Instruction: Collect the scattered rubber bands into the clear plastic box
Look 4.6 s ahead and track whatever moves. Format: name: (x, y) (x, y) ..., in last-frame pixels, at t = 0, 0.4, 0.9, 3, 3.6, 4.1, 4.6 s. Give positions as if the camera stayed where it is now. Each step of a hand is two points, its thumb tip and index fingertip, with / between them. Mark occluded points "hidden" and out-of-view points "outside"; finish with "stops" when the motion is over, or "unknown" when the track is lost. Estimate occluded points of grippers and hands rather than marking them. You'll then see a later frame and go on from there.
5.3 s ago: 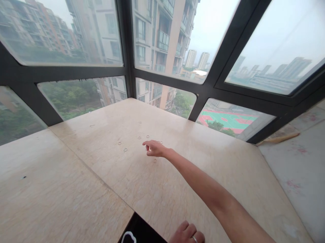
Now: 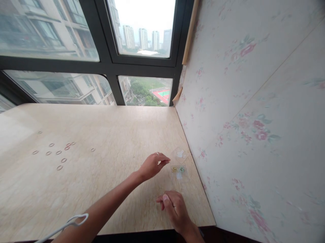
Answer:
green rubber band: (40, 132) (40, 132) (40, 132) (52, 140) (94, 144) (144, 165) (181, 171)
left hand: (170, 161)/(173, 162) (133, 176)/(138, 179) (86, 196)/(69, 217) unknown
right hand: (163, 195)/(156, 205) (163, 195)/(153, 196) (91, 164)/(93, 179) (54, 140)/(47, 142) (88, 143)/(88, 144) (144, 163)/(143, 162) (180, 170)/(180, 168)

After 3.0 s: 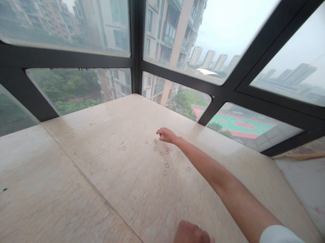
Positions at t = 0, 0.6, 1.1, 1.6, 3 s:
green rubber band: (157, 134) (210, 170) outside outside hidden
right hand: (162, 137)/(157, 135) (218, 172)/(211, 170) outside outside outside

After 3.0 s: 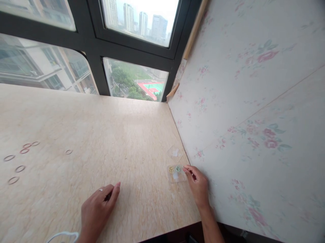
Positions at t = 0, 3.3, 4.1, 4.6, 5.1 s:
yellow-brown rubber band: (14, 180) (39, 177) (171, 172) (175, 173) hidden
left hand: (118, 186)/(113, 198) (35, 176)/(39, 178) (171, 173)/(172, 174) (173, 174)/(177, 175) (146, 179)/(149, 182)

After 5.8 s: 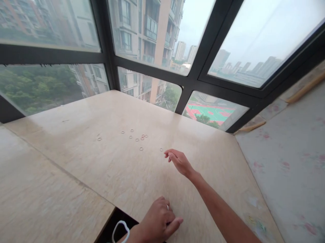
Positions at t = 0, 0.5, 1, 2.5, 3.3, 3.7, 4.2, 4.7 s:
thin dark rubber band: (146, 136) (147, 135) (162, 142) (268, 228) hidden hidden hidden hidden
small yellow rubber band: (161, 149) (161, 149) (161, 149) (161, 149) (161, 149) (161, 149) (174, 152) (236, 193)
left hand: (180, 217)/(167, 228) (178, 225)/(164, 229) (173, 222)/(161, 229) (177, 214)/(167, 229) (165, 156)/(162, 149) (162, 148)/(162, 151) (175, 153)/(176, 156) (239, 192)/(232, 198)
right hand: (170, 153)/(164, 156) (148, 138)/(147, 139) (164, 144)/(164, 145) (272, 230)/(261, 224) (232, 235)/(227, 238) (233, 235)/(227, 238) (235, 232)/(228, 237) (236, 230)/(230, 238)

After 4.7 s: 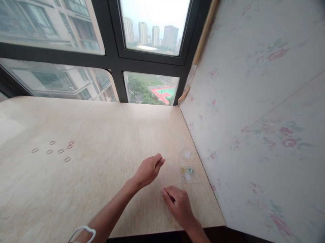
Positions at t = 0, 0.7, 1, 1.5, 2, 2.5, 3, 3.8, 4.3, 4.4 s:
small yellow rubber band: (164, 160) (188, 173) hidden hidden hidden hidden hidden hidden hidden hidden
brown rubber band: (50, 152) (50, 152) (50, 152) (50, 152) (50, 152) (50, 152) (47, 155) (72, 159) (163, 176) (176, 179)
left hand: (163, 159)/(160, 167) (186, 174)/(188, 176) (185, 175)/(188, 176) (149, 187)/(152, 190) (112, 218)/(119, 215) (124, 214)/(118, 219) unknown
right hand: (164, 191)/(163, 199) (166, 192)/(167, 203) (166, 192)/(166, 203) (166, 195)/(161, 193) (112, 183)/(109, 178) (46, 165)/(46, 160) (44, 161)/(49, 157) (70, 160)/(69, 162) (163, 176)/(161, 177) (177, 177)/(176, 179)

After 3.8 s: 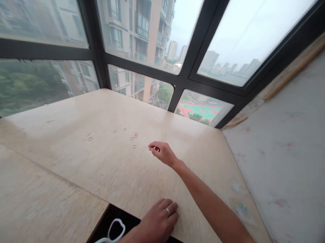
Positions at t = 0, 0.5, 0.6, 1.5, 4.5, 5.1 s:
brown rubber band: (149, 148) (231, 197) (244, 207) (244, 212) hidden hidden
olive rubber band: (115, 131) (115, 131) (115, 131) (115, 131) (158, 135) (235, 188)
left hand: (175, 220)/(177, 220) (173, 217)/(181, 215) (174, 218)/(181, 214) (172, 218)/(179, 211) (161, 136)/(159, 133) (234, 187)/(236, 188)
right hand: (152, 149)/(148, 149) (235, 198)/(229, 198) (248, 206)/(243, 207) (251, 211)/(245, 209) unknown

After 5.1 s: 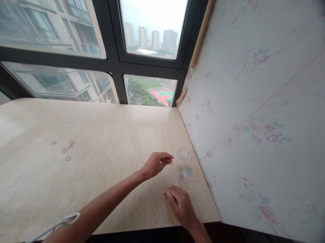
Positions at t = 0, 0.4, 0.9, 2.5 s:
olive rubber band: (173, 160) (185, 167) hidden hidden
left hand: (170, 160)/(173, 160) (181, 170)/(186, 168) (177, 167)/(180, 166) outside

